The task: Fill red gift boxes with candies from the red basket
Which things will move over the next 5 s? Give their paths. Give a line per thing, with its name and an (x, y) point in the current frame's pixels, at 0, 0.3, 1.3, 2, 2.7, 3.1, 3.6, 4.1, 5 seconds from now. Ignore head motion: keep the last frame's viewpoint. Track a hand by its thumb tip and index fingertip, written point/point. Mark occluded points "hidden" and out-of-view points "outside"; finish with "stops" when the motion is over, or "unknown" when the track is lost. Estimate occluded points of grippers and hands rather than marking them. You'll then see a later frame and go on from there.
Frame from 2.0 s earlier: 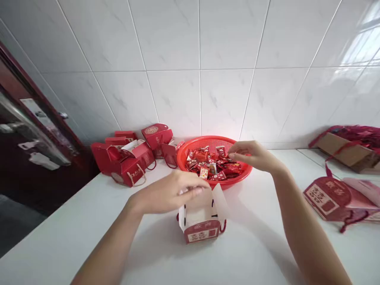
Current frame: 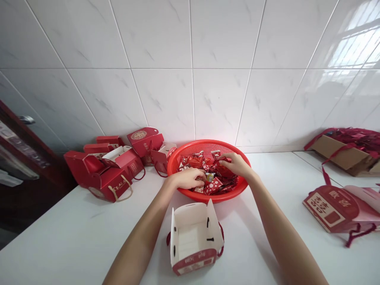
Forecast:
white and yellow wrapped candy: (210, 177) (208, 178) (207, 159) (217, 157) (216, 160) (215, 169) hidden hidden (214, 171)
orange and white patterned candy: (199, 188) (199, 188) (199, 188) (199, 185) (199, 168) (201, 168) (201, 167) (196, 161) (193, 157)
red candy packet with white dots: (214, 185) (214, 185) (214, 185) (214, 185) (214, 185) (214, 185) (214, 185) (209, 188) (210, 160)
left hand: (201, 183)/(205, 189) (203, 180)/(205, 184) (199, 159)/(198, 157) (200, 183)/(206, 175) (202, 166)/(198, 160) (203, 166)/(198, 159) (202, 165)/(197, 161) (201, 162)/(196, 157) (196, 154)/(197, 154)
right hand: (220, 161)/(216, 162) (220, 163)/(216, 165) (208, 168)/(205, 162) (213, 159)/(213, 156) (215, 155)/(213, 158) (215, 163)/(219, 170) (201, 170)/(203, 168) (217, 193)/(208, 187) (212, 166)/(211, 156)

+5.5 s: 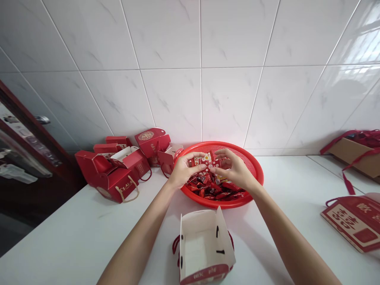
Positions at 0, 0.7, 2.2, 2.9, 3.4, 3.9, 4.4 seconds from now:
red candy packet with white dots: (210, 166) (209, 162) (208, 171) (209, 177) (206, 172) (212, 173) (212, 171)
right hand: (211, 169)/(213, 158) (215, 193)/(214, 196) (216, 160)/(221, 158) (214, 162)/(222, 160) (210, 167)/(214, 168) (213, 160)/(217, 162) (217, 158)/(221, 158)

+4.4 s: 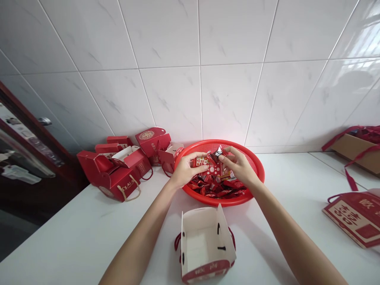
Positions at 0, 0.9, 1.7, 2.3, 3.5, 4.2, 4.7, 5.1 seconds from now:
red candy packet with white dots: (213, 170) (208, 167) (211, 166) (211, 165) (211, 175) (205, 169) (205, 171) (204, 174)
red, black and white wrapped candy: (217, 154) (219, 155) (219, 156) (221, 154) (214, 162) (205, 156) hidden hidden
left hand: (211, 168)/(209, 157) (209, 167)/(206, 154) (209, 167)/(205, 152) (209, 166)/(205, 151) (212, 166)/(211, 157) (204, 157)/(200, 154) (204, 159)/(201, 156) (205, 160)/(203, 157)
right hand: (217, 157)/(221, 157) (218, 157)/(224, 158) (218, 159)/(223, 157) (220, 155)/(226, 156) (217, 158)/(212, 154) (217, 159)/(218, 163) (221, 196)/(219, 203) (220, 198)/(217, 201)

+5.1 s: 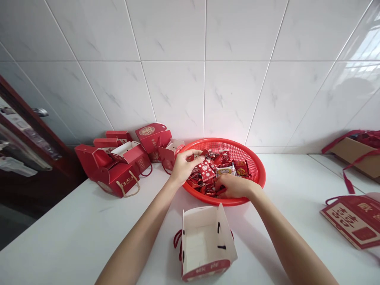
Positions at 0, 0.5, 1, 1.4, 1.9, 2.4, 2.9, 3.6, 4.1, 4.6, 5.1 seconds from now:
bunch of red wrapped candies: hidden hidden hidden hidden hidden hidden (226, 157) (229, 158) (230, 159) (220, 162) (218, 161)
left hand: (207, 157)/(204, 154) (208, 157)/(205, 153) (208, 158)/(205, 153) (208, 157)/(203, 153) (209, 158)/(204, 154) (207, 155)/(202, 152) (203, 152)/(197, 148) (209, 158)/(205, 154) (209, 159)/(206, 155) (209, 156)/(204, 155) (213, 159)/(209, 161)
right hand: (220, 196)/(217, 198) (224, 194)/(222, 199) (223, 192)/(223, 199) (219, 175)/(215, 174) (223, 195)/(217, 200) (217, 184)/(214, 187) (223, 162)/(227, 158) (228, 152)/(231, 156) (228, 148)/(230, 154) (217, 165)/(220, 160) (214, 165)/(218, 161)

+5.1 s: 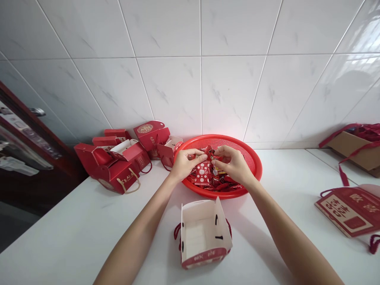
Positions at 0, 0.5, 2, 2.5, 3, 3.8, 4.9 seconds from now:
red candy packet with white dots: (202, 173) (203, 174) (180, 253) (187, 250) (197, 226) (212, 236) hidden
bunch of red wrapped candies: (215, 157) (215, 158) (239, 257) (246, 279) (246, 258) (253, 258) (242, 199)
left hand: (210, 156)/(207, 157) (212, 156)/(208, 157) (210, 228)/(217, 237) (197, 234)/(211, 240) (215, 188)/(228, 190) (214, 217)/(220, 225) (202, 222)/(202, 240)
right hand: (211, 161)/(215, 157) (211, 160)/(215, 157) outside/(236, 273) outside (252, 272)/(245, 274) (261, 266)/(260, 271) (229, 204)/(220, 207)

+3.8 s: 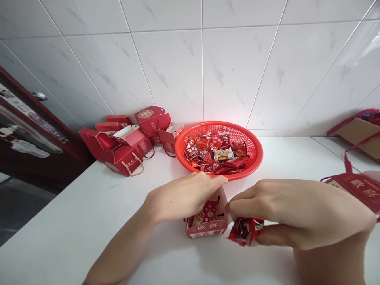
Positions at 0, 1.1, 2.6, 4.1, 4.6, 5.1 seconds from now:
red gift box with white interior: (207, 216) (207, 216) (207, 216) (210, 228) (204, 241) (211, 237)
bunch of red wrapped candies: (245, 230) (238, 179) (212, 189) (208, 226) stops
left hand: (212, 196)/(217, 204) (200, 200)/(199, 215) (199, 175)/(192, 182) (188, 214)/(183, 220) (195, 207)/(199, 225) (212, 201)/(223, 203)
right hand: (252, 237)/(251, 240) (225, 184)/(216, 187) (217, 190)/(217, 197) (237, 199)/(236, 202) (244, 216)/(241, 218) (241, 214)/(244, 216)

